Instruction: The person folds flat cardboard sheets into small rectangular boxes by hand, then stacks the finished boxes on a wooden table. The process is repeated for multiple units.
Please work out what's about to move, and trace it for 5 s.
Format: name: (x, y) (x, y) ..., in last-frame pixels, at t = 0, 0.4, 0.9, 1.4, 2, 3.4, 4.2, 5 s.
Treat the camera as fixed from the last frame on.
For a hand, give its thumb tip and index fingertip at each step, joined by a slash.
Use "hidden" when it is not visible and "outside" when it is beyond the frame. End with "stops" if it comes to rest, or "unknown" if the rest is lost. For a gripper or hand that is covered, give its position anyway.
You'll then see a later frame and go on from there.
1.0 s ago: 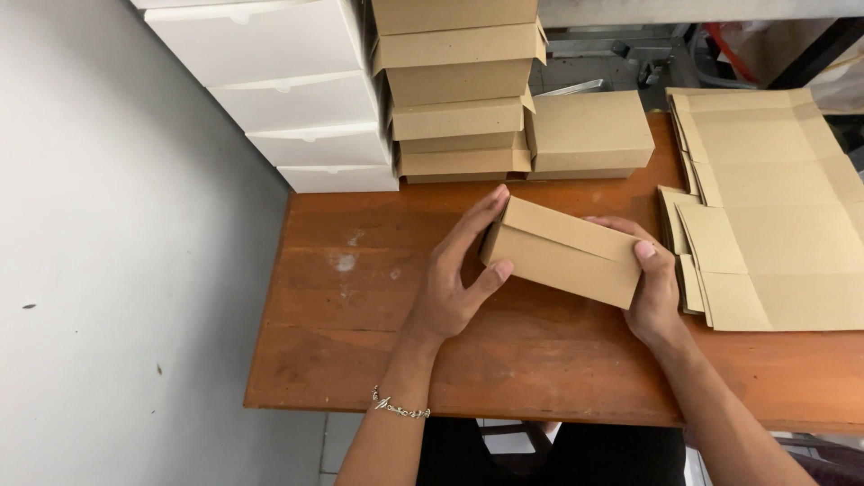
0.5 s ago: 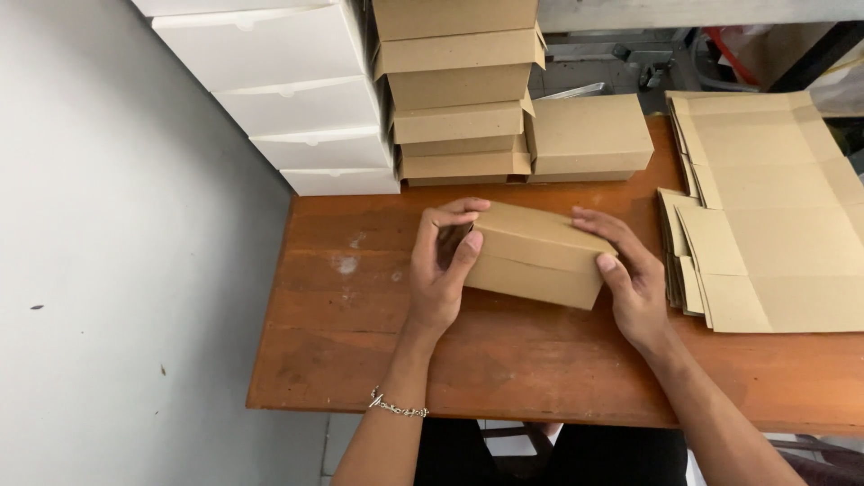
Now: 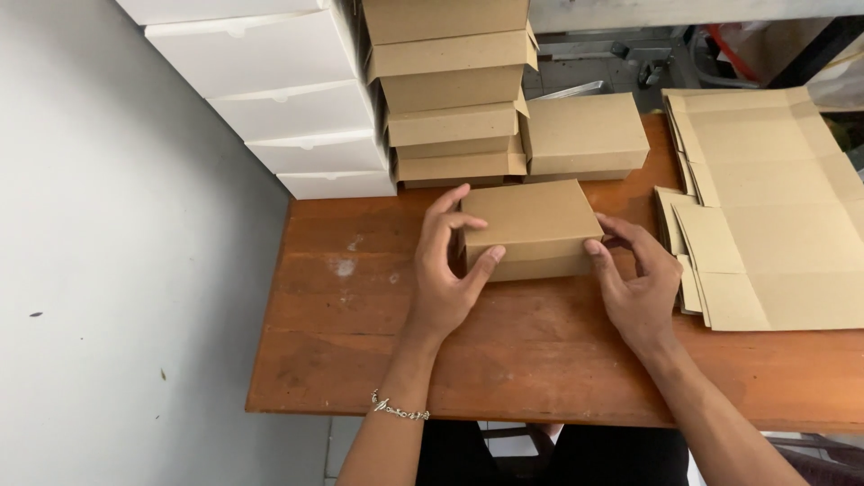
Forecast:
folded brown cardboard box: (529, 229) (535, 228) (531, 217) (528, 219) (530, 220) (565, 222) (616, 196) (605, 102)
left hand: (500, 246)/(483, 230) (511, 251)/(455, 205) (493, 249)/(465, 242) (491, 247)/(458, 245) (488, 252)/(463, 267) (503, 253)/(479, 260) (510, 264)/(484, 205) (484, 253)/(488, 231)
right hand: (588, 241)/(597, 217) (580, 247)/(601, 212) (576, 250)/(599, 244) (570, 252)/(595, 247) (574, 252)/(596, 264) (628, 238)/(640, 184) (688, 213)/(670, 183) (663, 85)/(658, 105)

